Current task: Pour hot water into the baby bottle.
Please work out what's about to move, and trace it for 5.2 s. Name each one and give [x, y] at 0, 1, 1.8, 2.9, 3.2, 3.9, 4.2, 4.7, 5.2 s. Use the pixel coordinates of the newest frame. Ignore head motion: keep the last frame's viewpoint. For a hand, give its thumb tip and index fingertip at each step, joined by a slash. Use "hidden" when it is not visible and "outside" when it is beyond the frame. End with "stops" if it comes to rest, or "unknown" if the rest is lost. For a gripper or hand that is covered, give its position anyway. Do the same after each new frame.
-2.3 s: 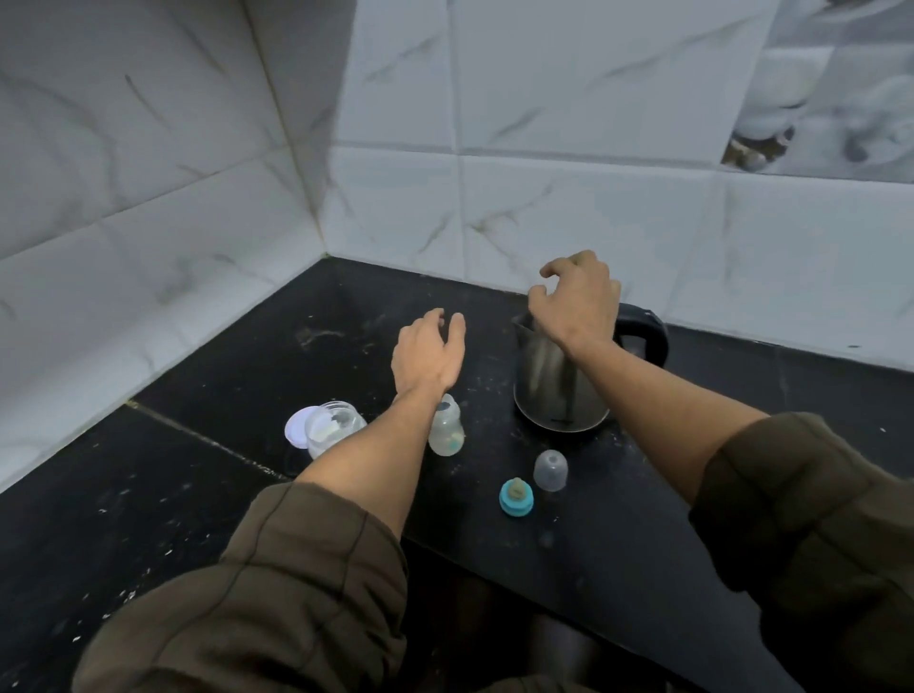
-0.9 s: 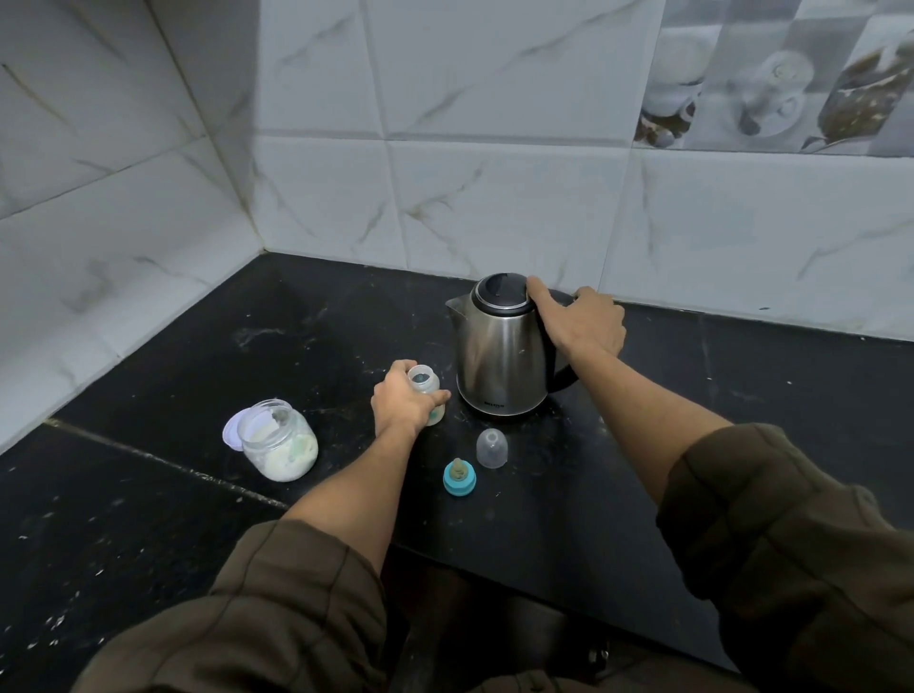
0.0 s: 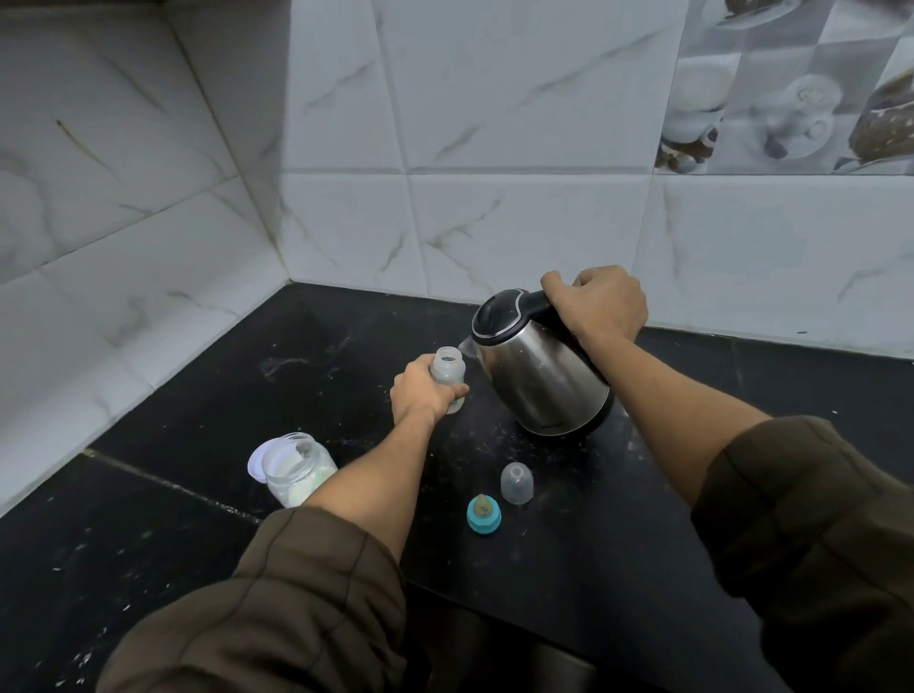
steel electric kettle: [540, 366] [522, 340] [510, 337] [508, 337] [505, 338] [509, 341] stops
clear baby bottle: [448, 379] [437, 370] [429, 375] [430, 376] stops
left hand: [468, 389]/[443, 366] [456, 382]/[437, 356] [448, 388]/[431, 363] [449, 392]/[431, 362] [447, 393]/[430, 363] [450, 396]/[432, 367] stops
right hand: [553, 277]/[572, 307] [504, 250]/[525, 273] [484, 251]/[507, 275] [473, 253]/[498, 275] [472, 252]/[497, 275] [475, 256]/[500, 278] stops

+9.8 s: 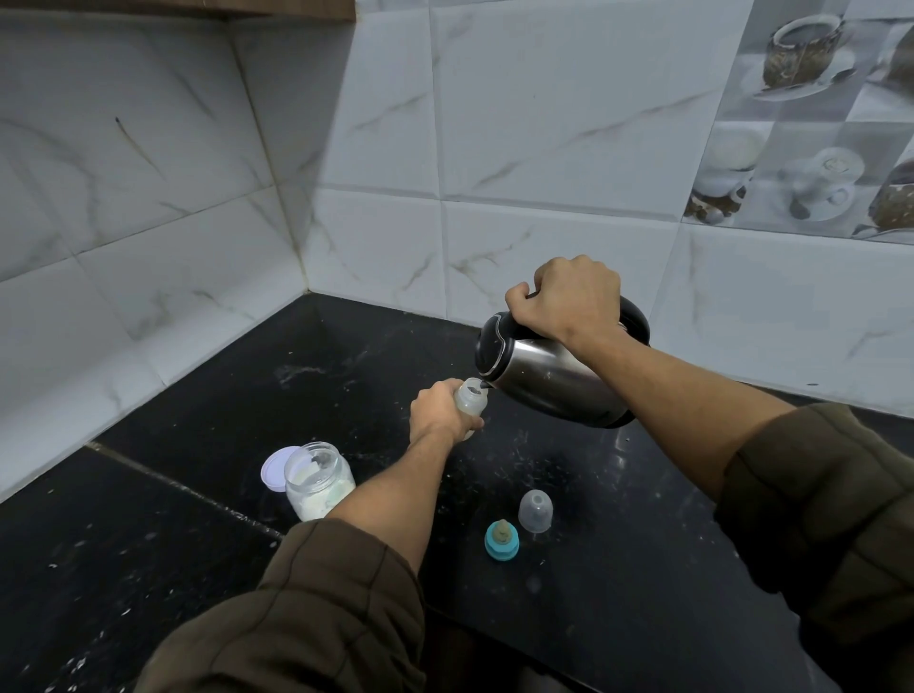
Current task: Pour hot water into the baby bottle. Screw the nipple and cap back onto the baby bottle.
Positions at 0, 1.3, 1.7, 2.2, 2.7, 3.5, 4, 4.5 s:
steel electric kettle: [556, 370] [559, 372] [557, 374] [564, 375] [544, 390] [532, 401] [530, 398] [539, 386]
clear baby bottle: [467, 403] [469, 406] [468, 407] [468, 402] [465, 407] [459, 435] [453, 442] [434, 456]
left hand: [484, 423]/[467, 393] [484, 427]/[467, 396] [483, 426]/[466, 397] [487, 416]/[464, 387] [483, 417]/[458, 398] [475, 444]/[454, 423] [472, 454]/[448, 432] [450, 469]/[425, 443]
right hand: [530, 285]/[553, 307] [531, 288]/[554, 310] [531, 290]/[554, 311] [552, 282]/[573, 310] [591, 311]/[606, 339] [591, 336]/[605, 356] [580, 334]/[595, 330] [460, 434]/[462, 433]

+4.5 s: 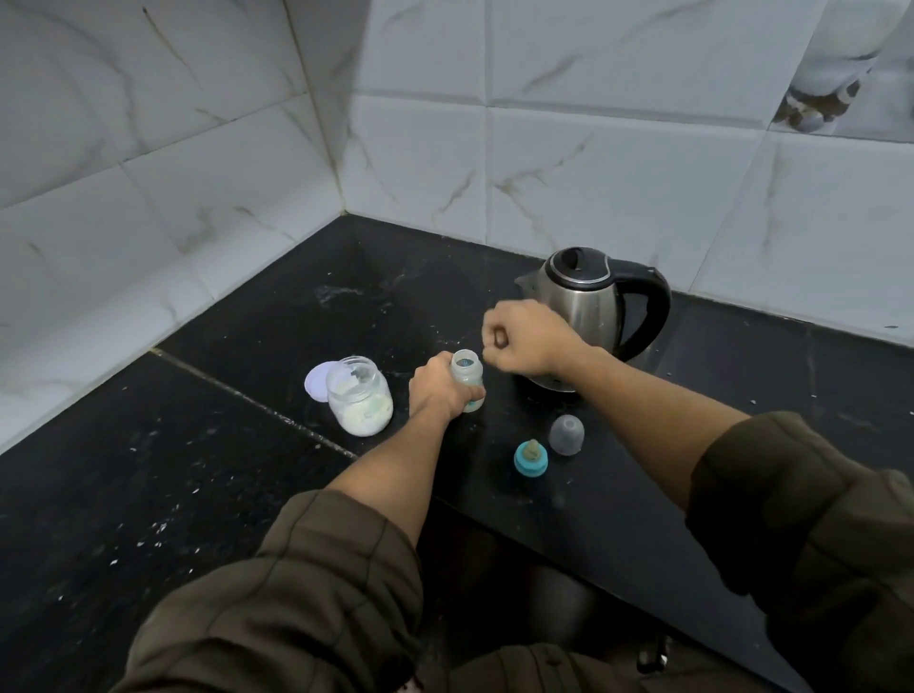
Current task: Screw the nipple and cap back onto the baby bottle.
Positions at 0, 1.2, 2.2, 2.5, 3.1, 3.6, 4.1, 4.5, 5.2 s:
nipple with turquoise ring: [530, 457] [485, 347] [453, 361] stops
left hand: [482, 392]/[458, 367] [479, 398]/[451, 377] [474, 395]/[451, 380] [473, 397]/[453, 382] stops
right hand: [495, 358]/[497, 357] [482, 368]/[485, 342] [450, 376]/[463, 359] [431, 371]/[475, 355] [437, 376]/[469, 352] [447, 375]/[456, 347] [444, 368]/[460, 346] [448, 378]/[451, 353] [440, 374]/[456, 349]

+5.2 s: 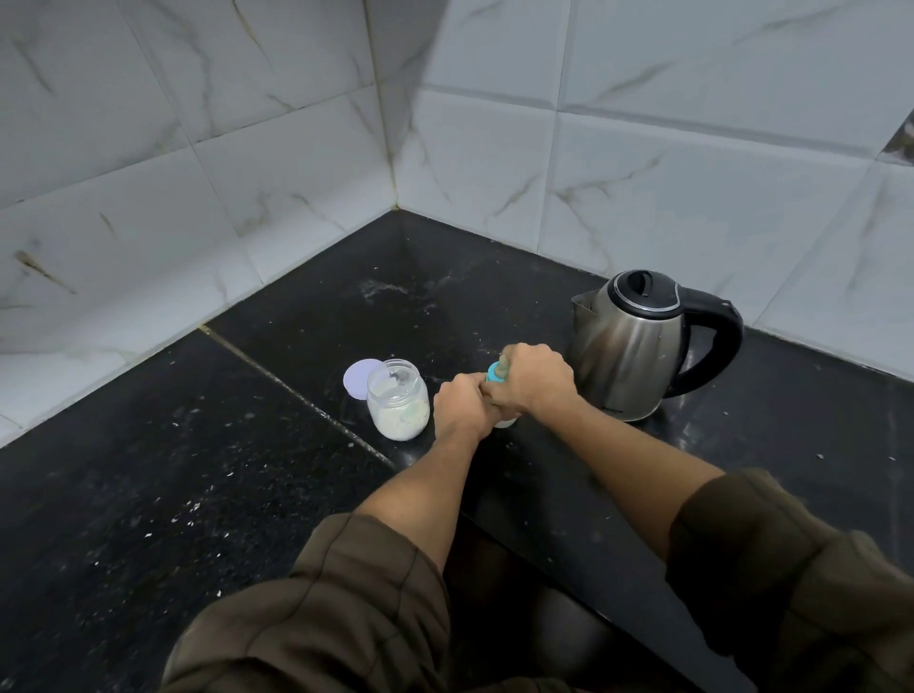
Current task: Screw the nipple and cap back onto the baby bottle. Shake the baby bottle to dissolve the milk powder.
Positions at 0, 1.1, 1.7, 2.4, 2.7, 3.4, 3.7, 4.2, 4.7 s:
clear baby bottle: [503, 404] [504, 401] [506, 401] [505, 402] [505, 403] [504, 403] [505, 402] [504, 388] [509, 294]
nipple with turquoise ring: [500, 372] [505, 374] [506, 373] [505, 374] [503, 378] [502, 380] [502, 380] [502, 362] [524, 259]
clear plastic bottle cap: [610, 471] [610, 471] [610, 479] [507, 336] [503, 361] [502, 368] [500, 367] [500, 345] [533, 237]
left hand: [515, 410]/[500, 398] [531, 412]/[491, 369] [526, 392]/[497, 376] [527, 398]/[495, 379] [525, 400]/[496, 377] [525, 408]/[498, 379] [521, 408]/[498, 380] [520, 387]/[498, 374] [469, 286]/[469, 300]
right hand: [485, 385]/[503, 360] [553, 408]/[557, 388] [609, 476]/[599, 446] [507, 360]/[497, 327] [510, 377]/[491, 344] [508, 379]/[494, 358] [508, 382]/[492, 353] [515, 407]/[503, 319] [492, 286]/[544, 215]

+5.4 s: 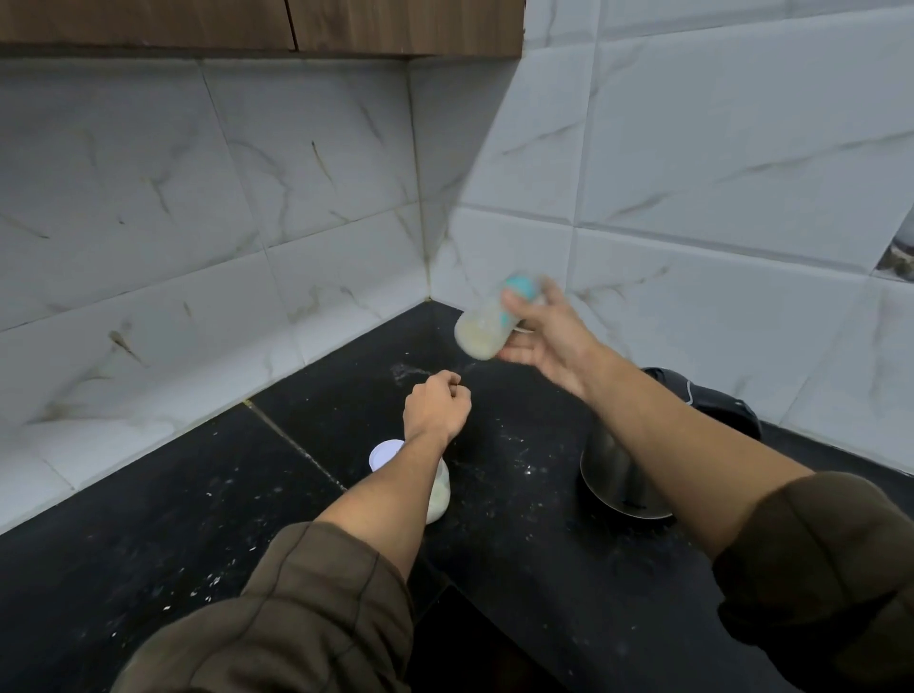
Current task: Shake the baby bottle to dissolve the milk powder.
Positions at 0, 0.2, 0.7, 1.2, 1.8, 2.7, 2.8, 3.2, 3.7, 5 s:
clear baby bottle: [490, 326] [493, 307] [520, 280] [502, 302] [485, 318] [516, 294] [532, 279] [538, 272] [493, 315] [485, 308]
nipple with turquoise ring: [521, 289] [527, 278] [561, 271] [538, 274] [508, 277] [554, 268] [577, 267] [579, 248] [512, 268] [500, 259]
clear plastic bottle cap: [533, 283] [543, 271] [579, 274] [557, 268] [519, 259] [570, 259] [597, 268] [603, 239] [523, 244] [506, 247]
right hand: [495, 308]/[515, 285] [511, 283]/[542, 269] [526, 266]/[552, 264] [507, 290]/[531, 264] [503, 287]/[536, 253] [529, 275]/[562, 255] [531, 272]/[566, 255] [529, 270]/[586, 226] [498, 297]/[535, 224] [507, 262]/[502, 257]

